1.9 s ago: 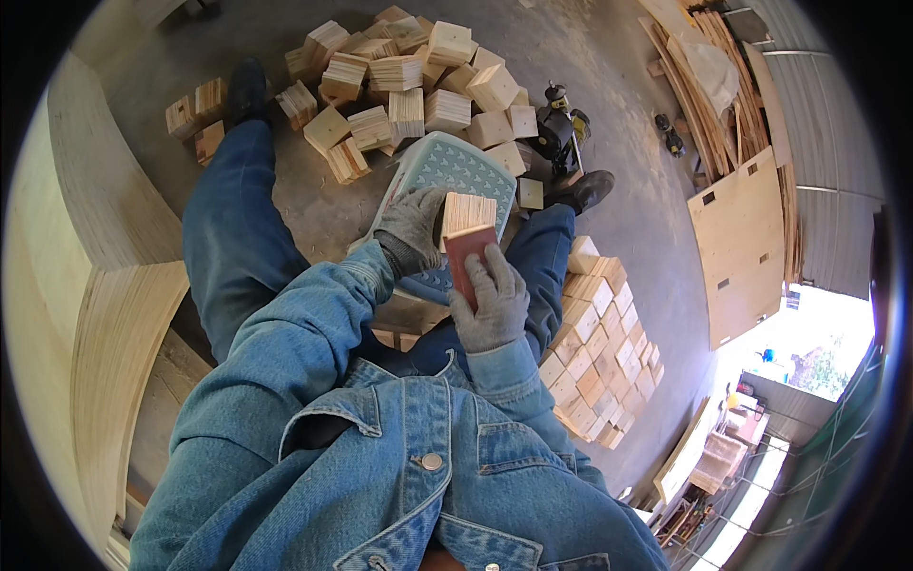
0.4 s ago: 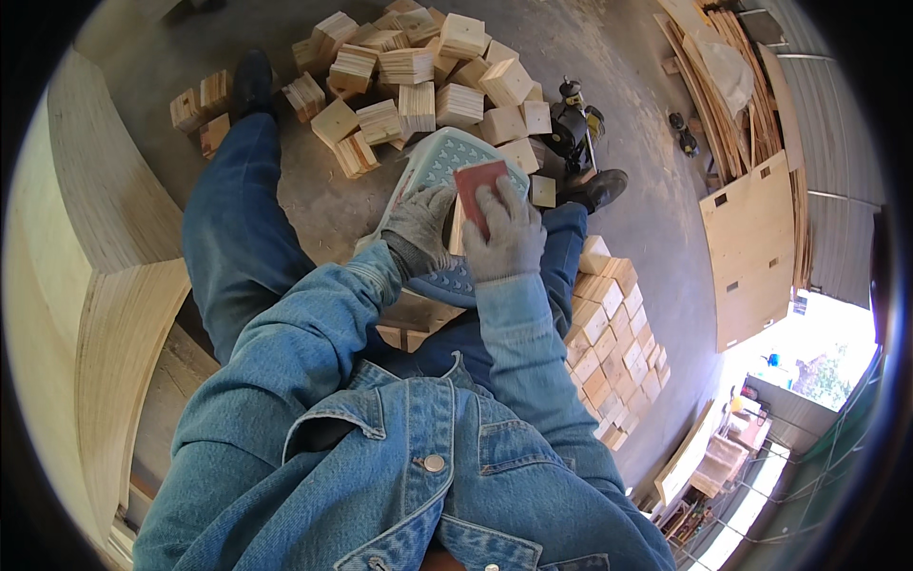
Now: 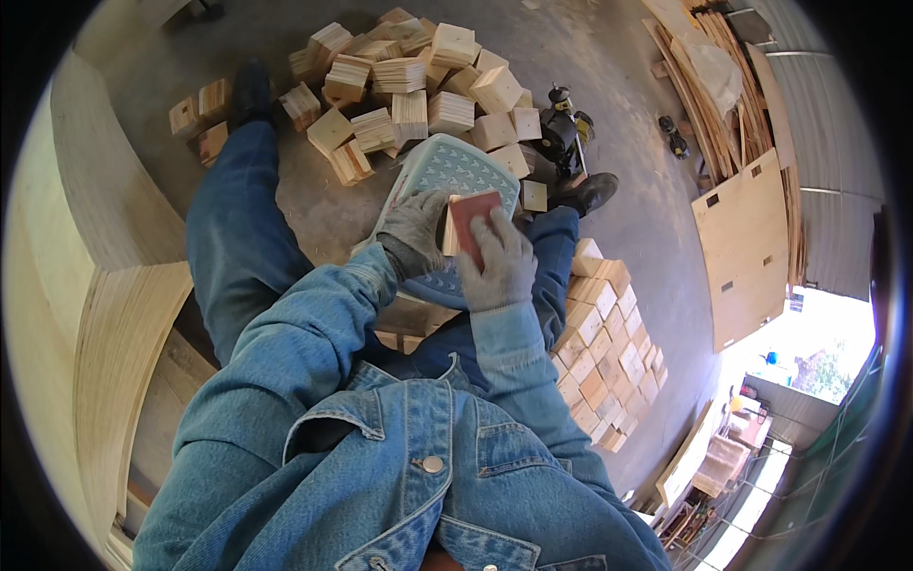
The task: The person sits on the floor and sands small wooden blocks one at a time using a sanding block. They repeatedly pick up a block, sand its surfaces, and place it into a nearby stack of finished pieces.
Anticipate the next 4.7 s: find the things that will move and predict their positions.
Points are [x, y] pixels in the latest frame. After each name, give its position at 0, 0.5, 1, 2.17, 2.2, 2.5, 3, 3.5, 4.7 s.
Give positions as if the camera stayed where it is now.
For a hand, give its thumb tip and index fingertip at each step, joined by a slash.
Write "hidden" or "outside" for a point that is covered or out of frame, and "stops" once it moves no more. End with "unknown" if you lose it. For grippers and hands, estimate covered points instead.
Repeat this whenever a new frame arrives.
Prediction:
red sanding block: [478, 227] [477, 246] [484, 206] [481, 252] [482, 259] [490, 247] [509, 210] [500, 264] [504, 233]
right hand: [463, 259]/[475, 222] [465, 279]/[473, 242] [468, 236]/[479, 201] [466, 283]/[478, 245] [467, 293]/[478, 255] [475, 278]/[487, 243] [491, 234]/[508, 201] [482, 293]/[499, 258] [489, 259]/[502, 227]

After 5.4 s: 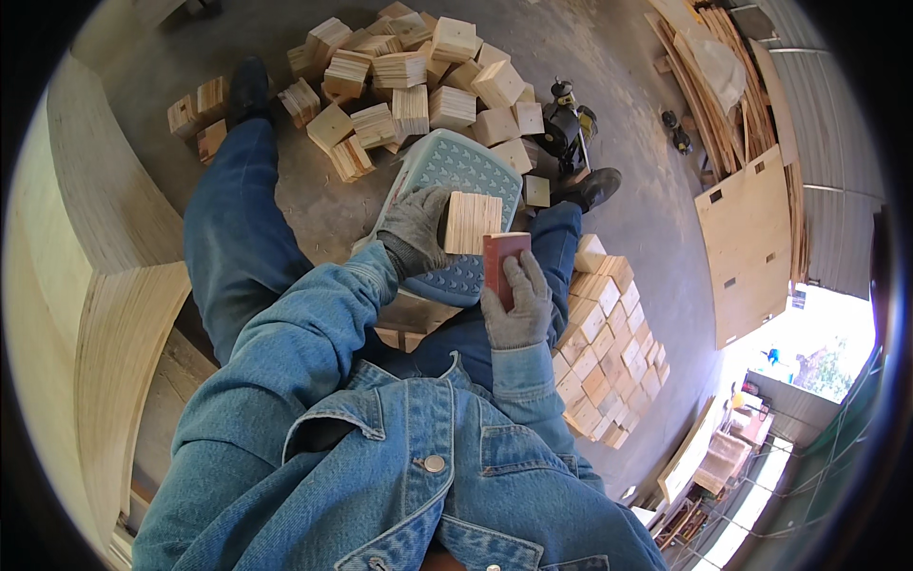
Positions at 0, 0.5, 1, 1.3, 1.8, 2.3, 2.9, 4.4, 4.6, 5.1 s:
layered plywood block: [472, 223] [472, 226] [469, 223] [468, 220] [464, 215] [458, 233] [457, 236] [459, 218] [456, 217] [466, 214]
red sanding block: [506, 268] [513, 200] [501, 267] [507, 277] [501, 262] [490, 280] [491, 282] [498, 245] [498, 195] [503, 252]
left hand: [453, 257]/[451, 190] [452, 256]/[450, 190] [452, 250]/[452, 190] [450, 253]/[446, 183] [455, 242]/[434, 178] [446, 249]/[435, 202] [450, 251]/[430, 190] [446, 246]/[442, 186] stops
right hand: [487, 293]/[509, 259] [498, 218]/[520, 188] [501, 265]/[509, 244] [506, 278]/[515, 257] [499, 262]/[508, 240] [488, 283]/[500, 258] [485, 289]/[500, 263] [473, 268]/[489, 233] [477, 225]/[492, 191] [477, 275]/[493, 241]

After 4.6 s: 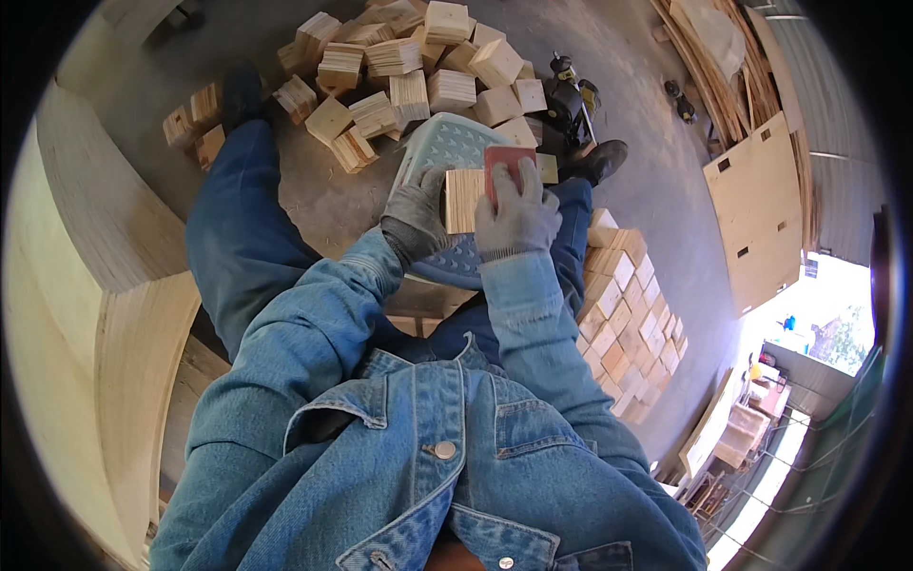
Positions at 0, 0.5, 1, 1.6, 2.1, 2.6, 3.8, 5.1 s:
red sanding block: [509, 177] [517, 234] [514, 164] [520, 239] [516, 154] [518, 241] [517, 230] [502, 154]
right hand: [490, 208]/[502, 173] [492, 258]/[507, 223] [492, 191]/[503, 157] [495, 265]/[509, 231] [492, 179]/[502, 147] [494, 266]/[508, 233] [494, 252]/[507, 218] [485, 179]/[494, 145]

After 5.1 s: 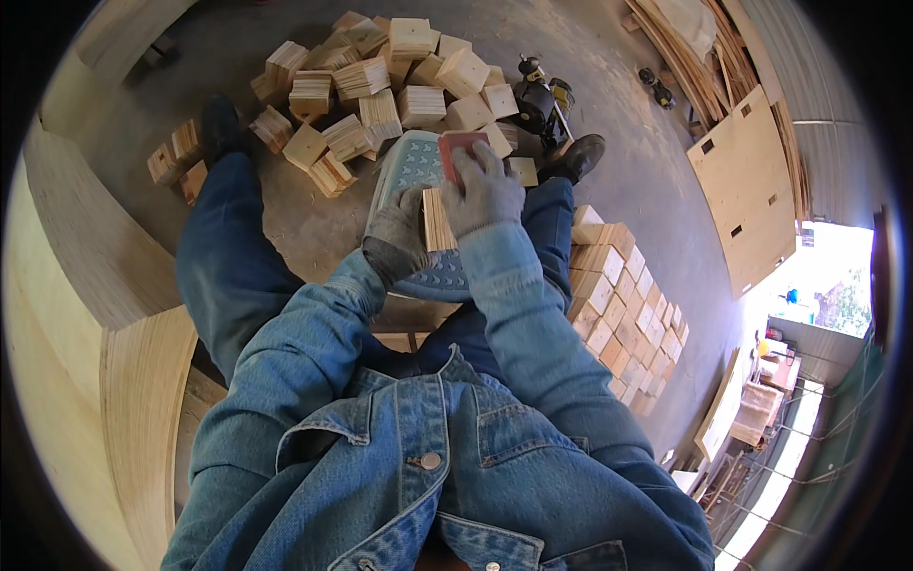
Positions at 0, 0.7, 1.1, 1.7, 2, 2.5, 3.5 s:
red sanding block: [465, 161] [471, 259] [464, 149] [471, 253] [473, 199] [480, 212] [457, 207]
right hand: [450, 189]/[456, 154] [455, 291]/[461, 255] [451, 178]/[458, 145] [454, 285]/[460, 248] [458, 223]/[466, 189] [459, 239]/[469, 203] [439, 239]/[449, 198]

